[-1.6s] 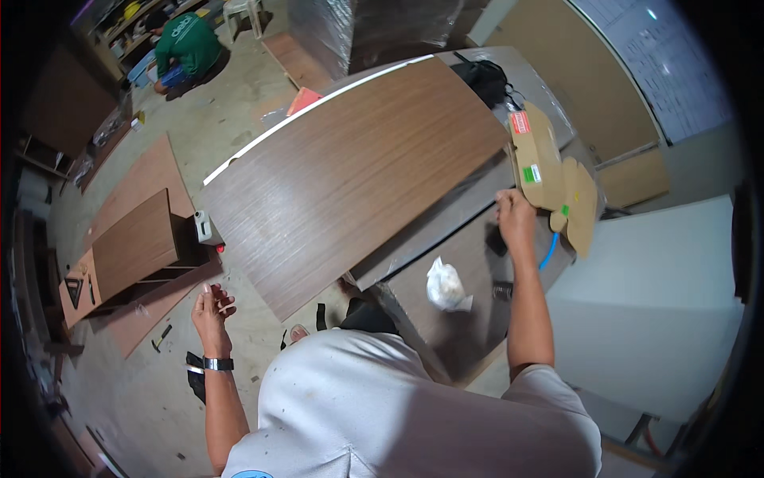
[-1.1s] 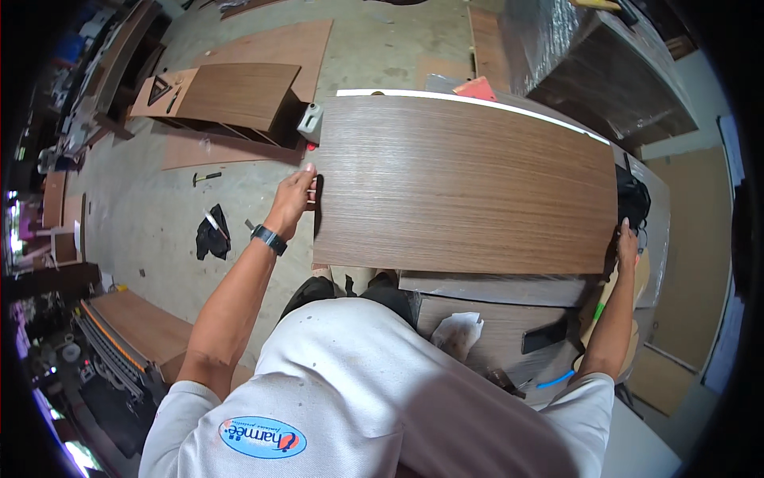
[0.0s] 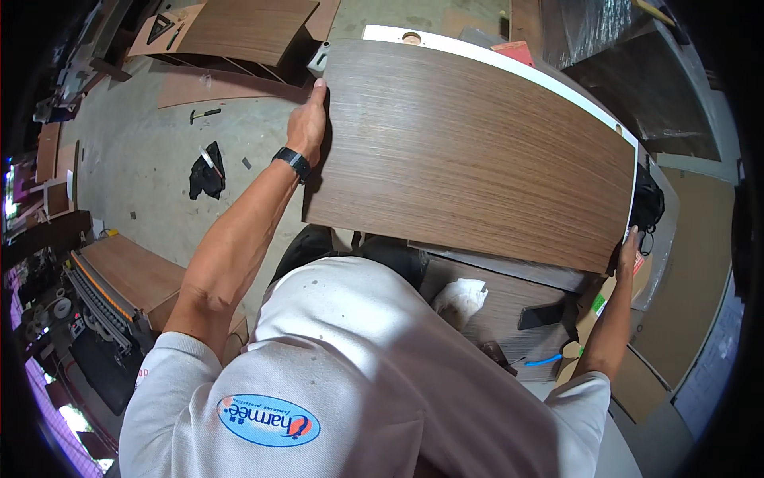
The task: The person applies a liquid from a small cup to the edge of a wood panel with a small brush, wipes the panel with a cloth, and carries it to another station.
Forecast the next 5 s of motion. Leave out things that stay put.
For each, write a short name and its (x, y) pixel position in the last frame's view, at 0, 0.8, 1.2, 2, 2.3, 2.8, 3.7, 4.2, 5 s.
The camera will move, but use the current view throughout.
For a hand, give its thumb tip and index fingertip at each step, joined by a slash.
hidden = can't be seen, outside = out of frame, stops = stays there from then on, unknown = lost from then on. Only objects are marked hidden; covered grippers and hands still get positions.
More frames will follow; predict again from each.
brown wood-grain panel: (487, 151) (428, 85) (329, 3) outside (258, 1) (279, 42) (184, 81) (189, 69) (149, 61)
left hand: (322, 79)/(329, 103) (231, 77)/(253, 81) (190, 130)/(211, 123) (187, 158)/(207, 150) (208, 146)/(229, 144) (243, 139)/(271, 132) (209, 225)/(232, 226) (188, 220)/(210, 220) (158, 194)/(179, 197)
right hand: (636, 226)/(637, 228) (703, 260)/(700, 230) unknown

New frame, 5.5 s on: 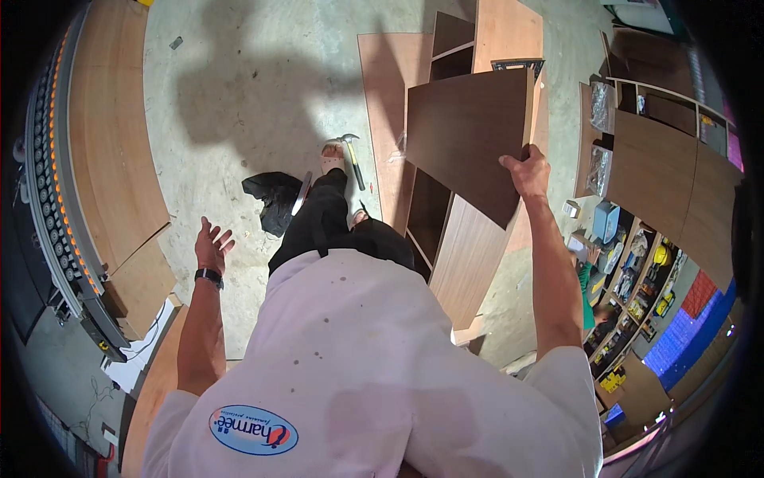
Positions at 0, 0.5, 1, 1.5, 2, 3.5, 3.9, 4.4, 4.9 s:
brown wood-grain panel: (466, 137) (467, 93) (488, 95) (506, 97) stops
brown wood-grain panel: (468, 261) (468, 261) (468, 261) (468, 261) (468, 261) (468, 261) (467, 277) (474, 294) (469, 303)
left hand: (203, 217)/(209, 225) (199, 246)/(202, 253) (259, 265)/(257, 271) (264, 253)/(257, 257) (290, 223)/(286, 221) (431, 221)/(421, 210) (471, 198)/(472, 162) (482, 176)/(462, 162) (484, 157)/(460, 149)
right hand: (504, 159)/(520, 156) (499, 105)/(517, 101) (511, 102)/(521, 98) (537, 118)/(539, 122) (447, 285)/(444, 286) (419, 326)/(414, 326) (433, 326)/(420, 317) (446, 357)/(432, 347) (457, 363)/(452, 364)

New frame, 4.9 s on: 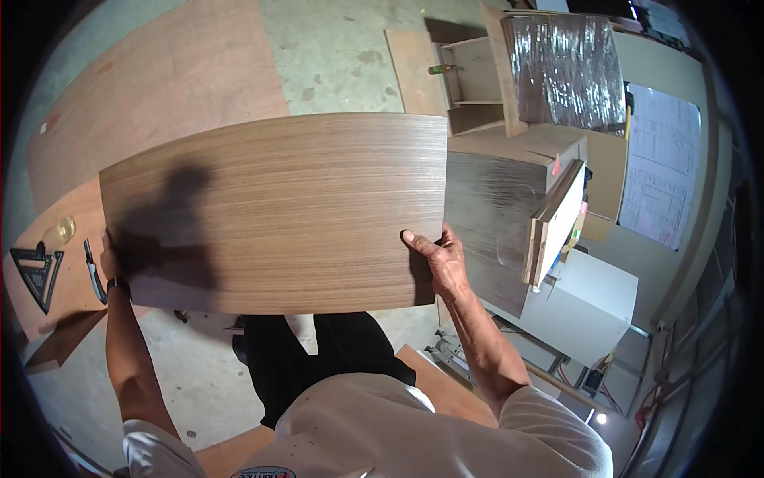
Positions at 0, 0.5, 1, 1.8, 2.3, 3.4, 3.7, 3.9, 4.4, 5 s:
brown wood-grain panel: (275, 215) (294, 234) (375, 278) (495, 301) (544, 279) (514, 264) (520, 265) (524, 277) (507, 277) (504, 271)
left hand: (102, 228)/(118, 240) (87, 284)/(103, 266) (112, 427)/(98, 367) outside (647, 256)/(592, 222) (611, 306)/(596, 254) (627, 321)/(623, 267) (632, 298)/(628, 248) (559, 115)/(512, 80) (531, 74)/(448, 39)
right hand: (406, 233)/(416, 223) (463, 281)/(472, 260) (537, 286)/(531, 266) (545, 325)/(542, 311) (569, 344)/(557, 329) (531, 333)/(514, 322) (533, 340)/(519, 327) (534, 346)/(522, 332) (534, 355)/(525, 346) (562, 362)/(557, 357)

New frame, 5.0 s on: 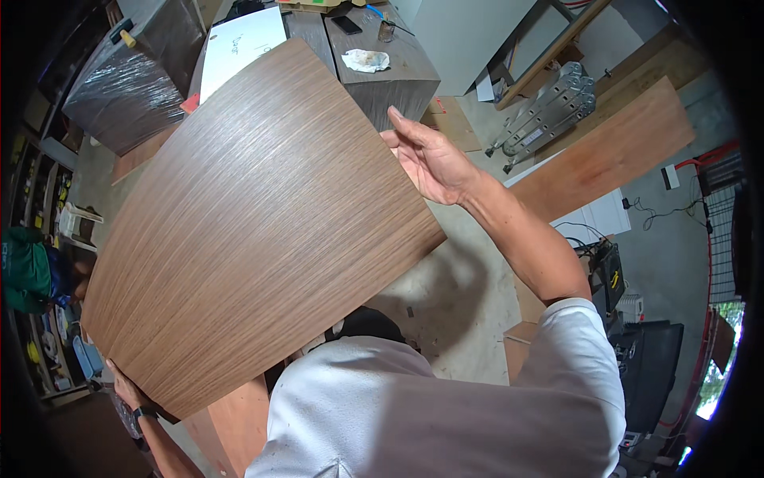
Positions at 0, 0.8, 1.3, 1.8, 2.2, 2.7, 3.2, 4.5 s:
brown wood-grain panel: (251, 233) (299, 166) (334, 148) (388, 3) outside outside outside (225, 49)
left hand: (106, 360)/(120, 359) (102, 325)/(117, 314) (120, 181)/(141, 173) (210, 20)/(234, 25) (246, 27)/(266, 12) outside outside (260, 41)/(280, 34)
right hand: (398, 110)/(372, 138) (441, 136)/(427, 109) (541, 220)/(545, 196) (641, 221)/(651, 203) unknown

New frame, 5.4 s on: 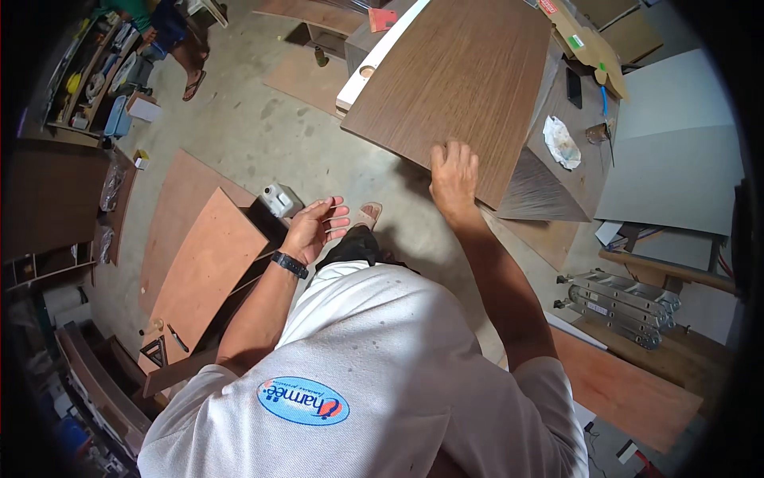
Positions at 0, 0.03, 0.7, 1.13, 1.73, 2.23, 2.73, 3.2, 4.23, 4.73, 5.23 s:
brown wood-grain panel: (460, 78) (457, 78) (462, 61) (475, 59) (487, 63) (496, 63) (469, 66) (460, 70) (441, 69) (419, 62) (422, 47)
left hand: (328, 198)/(339, 201) (327, 200)/(337, 202) (391, 135)/(371, 94) (471, 163)/(465, 121) (491, 108)/(463, 73) (588, 146)/(578, 156) (500, 132)/(473, 100) (425, 169)/(410, 173) (409, 161)/(402, 172) (408, 148)/(387, 162) (477, 83)/(444, 59)
right hand: (439, 162)/(437, 149) (437, 162)/(434, 149) (485, 211)/(506, 201) (503, 286)/(511, 287) (537, 267)/(536, 266) (553, 286)/(553, 286) (579, 244)/(579, 246) (579, 182)/(582, 184) (575, 188)/(577, 190) (575, 190)/(571, 190) (593, 152)/(589, 152)

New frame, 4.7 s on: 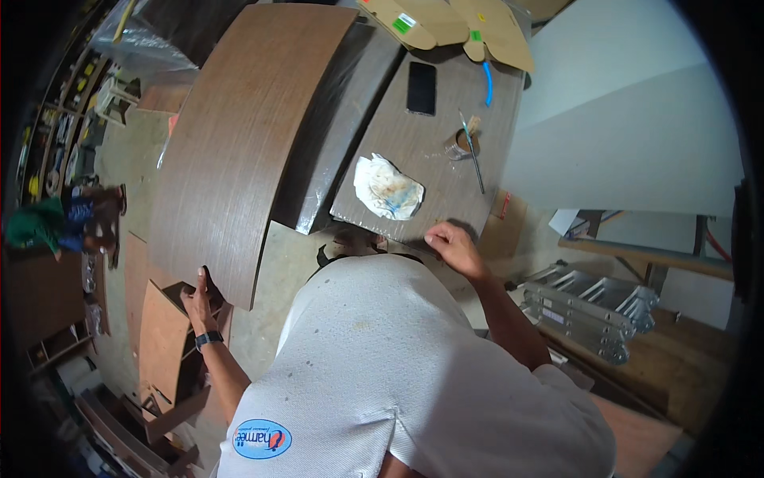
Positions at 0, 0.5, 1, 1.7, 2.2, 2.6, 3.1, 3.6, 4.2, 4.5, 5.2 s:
brown wood-grain panel: (233, 143) (232, 125) stops
small thin black-handled paintbrush: (472, 149) (472, 149) (477, 145) (526, 193) (498, 166) (490, 160) (493, 160) (494, 161) (514, 159) (511, 129) (419, 39)
left hand: (201, 269)/(207, 272) (252, 167)/(218, 156) (268, 110)/(231, 101) (273, 49)/(244, 49) (274, 50)/(236, 50) (269, 51)/(234, 52) (269, 51)/(235, 52) (271, 51)/(233, 51) (272, 53)/(237, 49) (275, 54)/(249, 38) (279, 51)/(258, 38)
right hand: (428, 238)/(428, 235) (459, 173)/(460, 170) (492, 172)/(481, 164) (512, 185)/(513, 183) (479, 164)/(483, 164) (473, 157)/(477, 159) (475, 158)/(480, 157) (478, 159)/(482, 158) (505, 161)/(502, 157) (507, 145)/(501, 137) (395, 41)/(396, 40)

